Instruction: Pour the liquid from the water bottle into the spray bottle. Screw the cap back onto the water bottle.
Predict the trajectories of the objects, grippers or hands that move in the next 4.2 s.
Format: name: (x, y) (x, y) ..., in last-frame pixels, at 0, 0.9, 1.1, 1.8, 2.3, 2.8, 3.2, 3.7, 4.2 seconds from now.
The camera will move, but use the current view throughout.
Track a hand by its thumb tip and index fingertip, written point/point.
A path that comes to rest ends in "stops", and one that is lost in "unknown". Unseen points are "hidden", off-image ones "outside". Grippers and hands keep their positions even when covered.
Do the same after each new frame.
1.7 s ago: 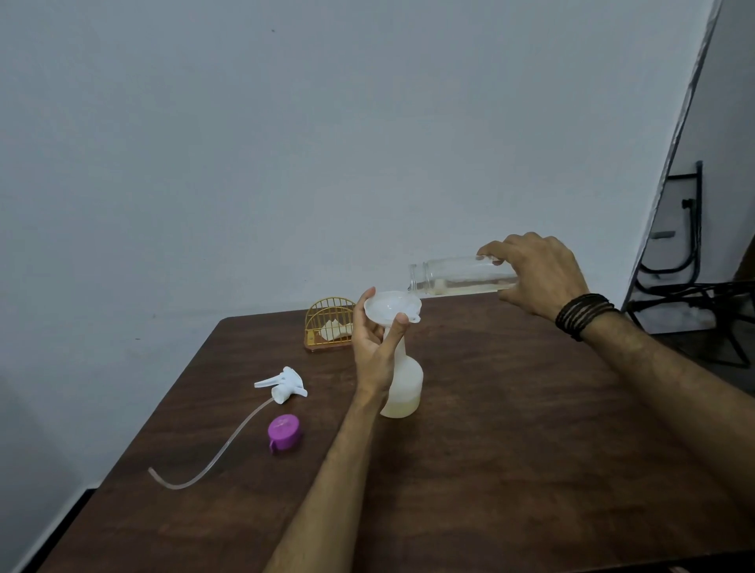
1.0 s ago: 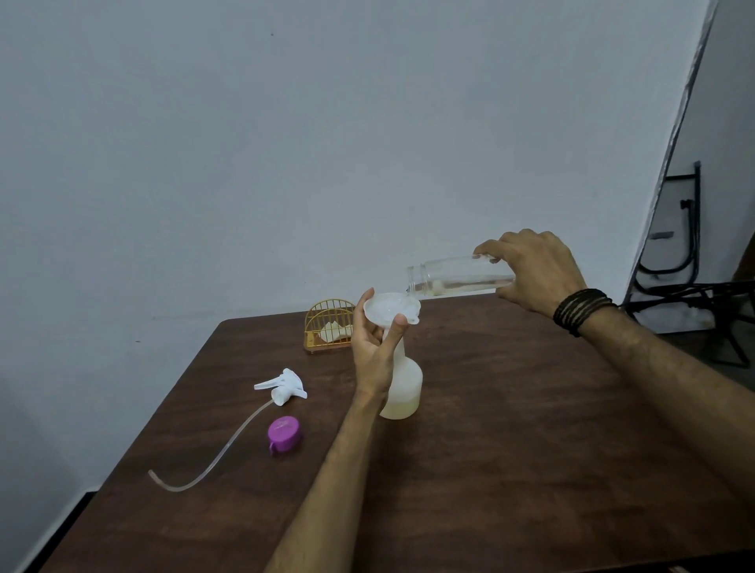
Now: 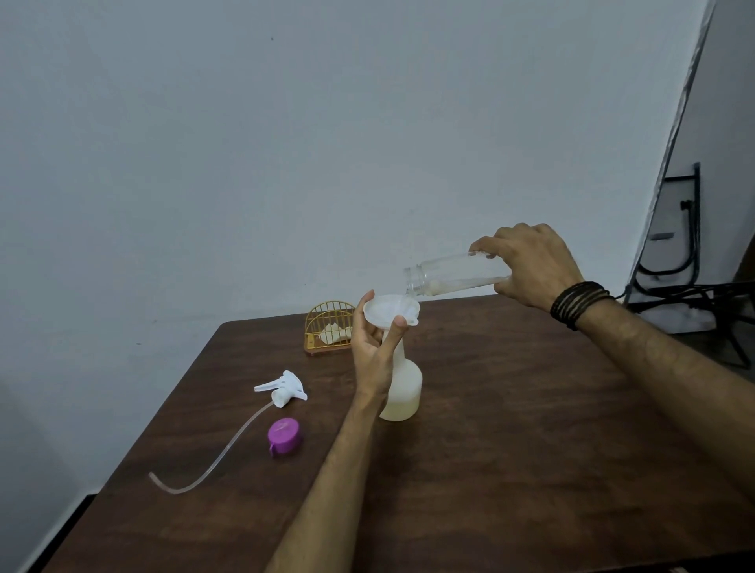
clear water bottle: (464, 273) (447, 270) (443, 270) (444, 283) (461, 355) (463, 366) (432, 388) (355, 395) (330, 384)
purple bottle cap: (283, 435) (283, 435) (283, 435) (283, 435) (283, 435) (283, 435) (283, 435) (285, 434) (300, 328)
left hand: (404, 316)/(375, 293) (404, 315)/(375, 293) (405, 315)/(374, 292) (405, 316)/(377, 295) (407, 316)/(374, 295) (398, 318)/(362, 296) (328, 339)/(310, 333) (301, 438)/(283, 415) (306, 330)/(313, 311)
right hand: (502, 280)/(478, 251) (495, 262)/(463, 241) (494, 247)/(458, 238) (476, 304)/(460, 271) (445, 398)/(452, 358) (434, 400)/(449, 363) (409, 432)/(417, 386) (335, 442)/(344, 400) (306, 424)/(322, 377)

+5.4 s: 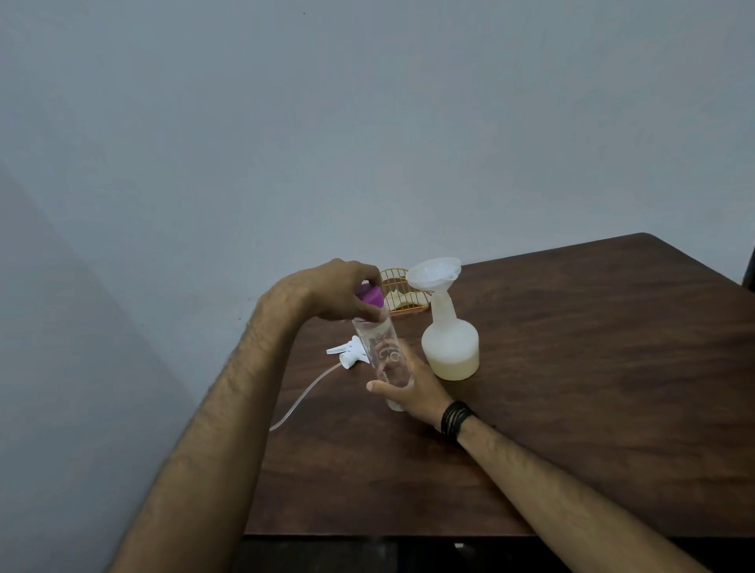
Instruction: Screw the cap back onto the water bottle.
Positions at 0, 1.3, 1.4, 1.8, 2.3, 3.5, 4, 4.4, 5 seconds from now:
clear water bottle: (385, 351) (386, 352) (386, 352) (384, 351) (383, 354) (382, 354) (380, 354) (379, 356) (488, 367)
purple bottle cap: (372, 297) (367, 303) (367, 301) (366, 299) (364, 301) (363, 301) (361, 302) (360, 304) (479, 304)
left hand: (384, 313)/(379, 292) (405, 302)/(391, 283) (402, 301)/(364, 287) (396, 306)/(374, 269) (380, 321)/(384, 285) (381, 312)/(383, 281) (388, 314)/(365, 274) (381, 314)/(364, 281) (446, 406)/(436, 380)
right hand: (366, 382)/(380, 346) (366, 382)/(378, 346) (366, 381)/(378, 345) (367, 384)/(379, 349) (367, 386)/(377, 349) (366, 386)/(375, 348) (366, 387)/(377, 345) (368, 390)/(377, 345) (468, 397)/(475, 363)

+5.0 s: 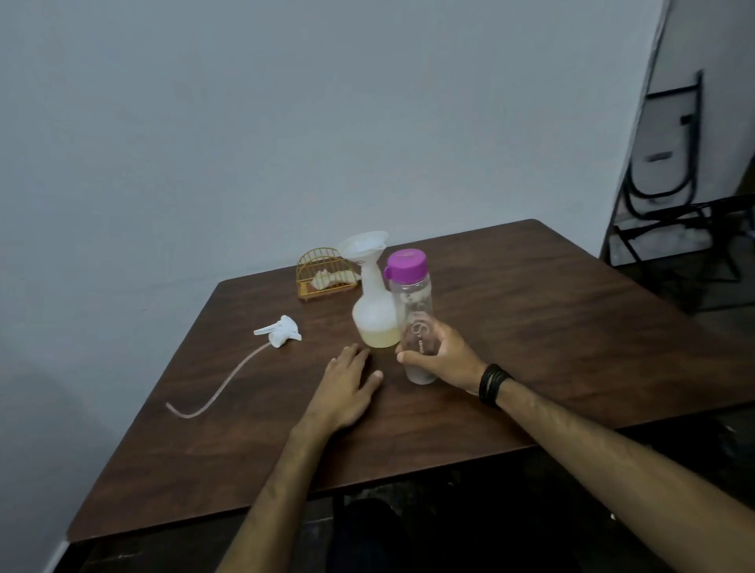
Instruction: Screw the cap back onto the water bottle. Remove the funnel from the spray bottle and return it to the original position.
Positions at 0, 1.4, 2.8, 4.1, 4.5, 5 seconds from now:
clear water bottle: (415, 321) (476, 214) (464, 211) stops
purple bottle cap: (407, 265) (479, 174) (462, 170) stops
white plastic funnel: (363, 247) (363, 247) (363, 247) (422, 224) (513, 260) (513, 247)
left hand: (377, 370)/(367, 349) (471, 306)/(450, 286) (457, 346)/(445, 324) (405, 318)/(357, 281) (483, 353)/(474, 314) (485, 306)/(462, 287)
right hand: (397, 357)/(402, 327) (462, 244)/(477, 231) (435, 296)/(448, 280) (434, 231)/(430, 231) (525, 249)/(527, 256) (524, 234)/(523, 235)

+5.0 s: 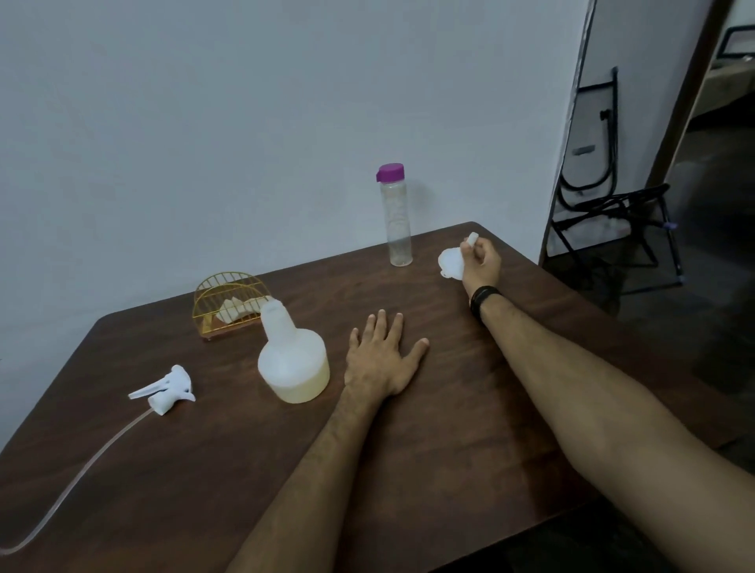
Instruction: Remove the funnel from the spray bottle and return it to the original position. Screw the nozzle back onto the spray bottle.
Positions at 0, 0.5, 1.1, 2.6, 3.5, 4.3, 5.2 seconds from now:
white plastic funnel: (453, 261) (443, 248) (449, 248) stops
white spray nozzle with tube: (169, 389) (169, 389) (169, 389) (192, 372) (37, 118) (41, 75) (93, 124)
left hand: (424, 337)/(398, 311) (423, 328)/(395, 303) (417, 332)/(392, 310) (189, 390)/(169, 377) (62, 148)/(88, 155) (76, 94)/(116, 103) (125, 151)/(148, 156)
right hand: (464, 245)/(464, 245) (449, 231)/(452, 233) (410, 281)/(416, 283) (280, 340)/(289, 325) (199, 331)/(211, 287) (276, 254)/(267, 244) (277, 292)/(264, 282)

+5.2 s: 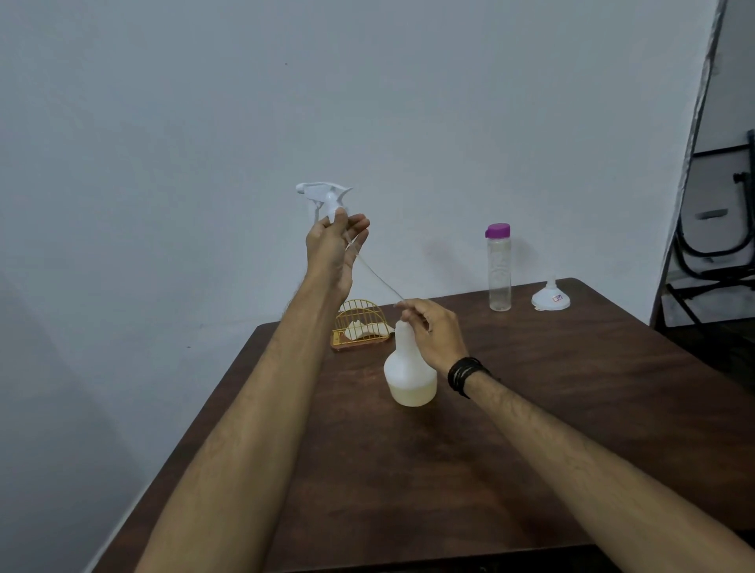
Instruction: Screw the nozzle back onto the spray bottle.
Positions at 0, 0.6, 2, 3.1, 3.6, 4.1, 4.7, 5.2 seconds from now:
white spray nozzle with tube: (327, 198) (372, 258) (396, 303) (402, 306) (407, 302) (409, 301) (413, 305) (414, 307)
left hand: (341, 214)/(352, 217) (385, 278)/(384, 277) (400, 319)/(401, 316) (419, 315)/(398, 323) (397, 319)/(402, 313) (412, 321)/(403, 312) (407, 323)/(403, 331) (409, 321)/(410, 328)
right hand: (410, 313)/(401, 305) (399, 322)/(397, 314) (396, 349)/(405, 335) (403, 354)/(402, 343) (397, 350)/(405, 345) (399, 353)/(404, 341) (395, 349)/(403, 335) (395, 348)/(405, 329)

